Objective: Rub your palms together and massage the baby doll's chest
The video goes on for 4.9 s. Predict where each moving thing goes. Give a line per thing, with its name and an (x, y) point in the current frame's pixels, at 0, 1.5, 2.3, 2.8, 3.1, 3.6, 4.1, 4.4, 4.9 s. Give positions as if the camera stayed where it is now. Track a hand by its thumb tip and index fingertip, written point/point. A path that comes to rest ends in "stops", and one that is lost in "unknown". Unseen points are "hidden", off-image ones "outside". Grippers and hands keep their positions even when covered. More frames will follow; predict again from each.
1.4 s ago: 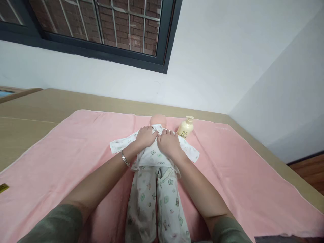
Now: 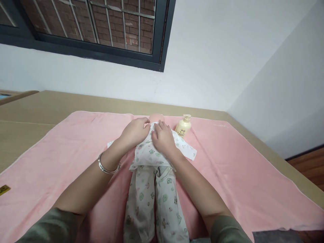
white patterned baby shirt: (152, 150) (157, 144) (156, 148) (158, 155) stops
left hand: (148, 124)/(151, 122) (155, 161)/(154, 168) (151, 176)/(156, 184) (192, 151)/(194, 154) (174, 105)/(179, 111) (172, 110)/(178, 115) (155, 114)/(162, 117) (151, 111)/(159, 113) (154, 114)/(161, 110)
right hand: (153, 131)/(153, 125) (181, 118)/(176, 114) (181, 118)/(175, 114) (202, 113)/(198, 107) (196, 118)/(192, 108) (187, 122)/(185, 114) (182, 124)/(183, 116) (181, 124)/(183, 114) (152, 128)/(160, 111)

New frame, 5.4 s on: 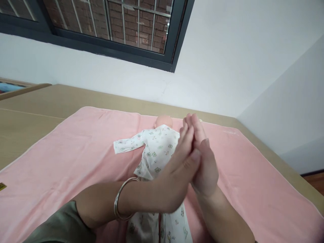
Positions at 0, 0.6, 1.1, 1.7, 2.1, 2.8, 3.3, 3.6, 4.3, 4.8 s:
white patterned baby shirt: (159, 151) (159, 151) (159, 151) (159, 151) (162, 157) stops
left hand: (197, 144)/(196, 126) (159, 114)/(165, 109) (197, 152)/(201, 130) (153, 120)/(156, 107) (158, 127)/(163, 127) (159, 130)/(161, 127) (161, 134)/(162, 129) (162, 136)/(161, 129) (163, 136)/(160, 132) (164, 137)/(160, 132)
right hand: (201, 136)/(192, 114) (167, 146)/(167, 119) (205, 140)/(201, 113) (182, 147)/(168, 136) (162, 138)/(156, 131) (166, 134)/(169, 128) (163, 135)/(166, 130) (167, 133)/(168, 129) (167, 134)/(170, 131) (168, 134)/(171, 131)

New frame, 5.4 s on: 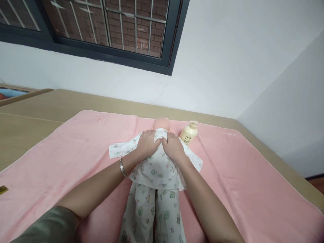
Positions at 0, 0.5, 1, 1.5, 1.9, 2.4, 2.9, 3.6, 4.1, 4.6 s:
white patterned baby shirt: (158, 159) (158, 159) (159, 159) (158, 160) (158, 157) (158, 151) (158, 151) (159, 154) stops
left hand: (159, 138)/(157, 134) (158, 136)/(155, 136) (159, 140)/(156, 134) (158, 138)/(156, 136) (158, 135)/(157, 135) (156, 131)/(155, 130) (156, 134)/(155, 130) (155, 139)/(156, 135) stops
right hand: (164, 137)/(165, 136) (163, 138)/(165, 136) (164, 135)/(165, 136) (163, 138)/(164, 136) (163, 135)/(163, 134) (161, 132)/(162, 129) (161, 132)/(161, 129) (164, 133)/(162, 135) (163, 134)/(164, 133) (164, 134)/(162, 129)

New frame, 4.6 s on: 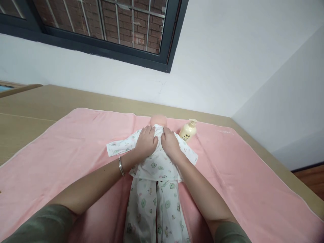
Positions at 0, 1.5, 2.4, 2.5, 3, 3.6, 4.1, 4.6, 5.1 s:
right hand: (164, 133)/(161, 128) (162, 133)/(163, 134) (161, 133)/(162, 131) (161, 135)/(163, 133) (162, 132)/(162, 133) (161, 133)/(162, 133) (161, 133)/(162, 129) (159, 133)/(157, 127) (161, 132)/(161, 122)

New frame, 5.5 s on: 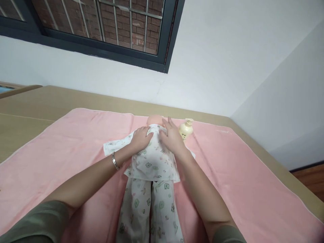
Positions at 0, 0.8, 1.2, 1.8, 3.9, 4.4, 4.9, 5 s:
left hand: (152, 131)/(151, 127) (171, 122)/(171, 119) (177, 127)/(178, 124) (175, 110)/(184, 116) (195, 236)/(221, 209) unknown
right hand: (161, 129)/(161, 118) (187, 128)/(188, 120) (188, 127)/(190, 119) (193, 125)/(187, 121) unknown

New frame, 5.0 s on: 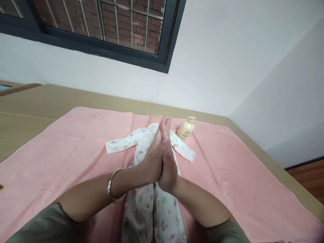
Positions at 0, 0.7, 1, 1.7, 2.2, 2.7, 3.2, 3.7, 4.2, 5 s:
white patterned baby shirt: (148, 145) (155, 151) stops
left hand: (169, 136)/(167, 120) (150, 124)/(154, 123) (154, 127)/(155, 125) (151, 129)/(154, 125) (150, 129)/(152, 128) (152, 132)/(151, 127) (154, 131)/(152, 131) (154, 131)/(152, 130) (154, 134)/(155, 131) (155, 134)/(153, 130)
right hand: (165, 145)/(158, 121) (156, 131)/(158, 127) (157, 133)/(158, 126) (160, 130)/(161, 129) (163, 128)/(161, 131) (162, 130)/(160, 132) (160, 133)/(159, 133) (159, 134)/(159, 134) (160, 131)/(160, 131) (159, 133)/(160, 131)

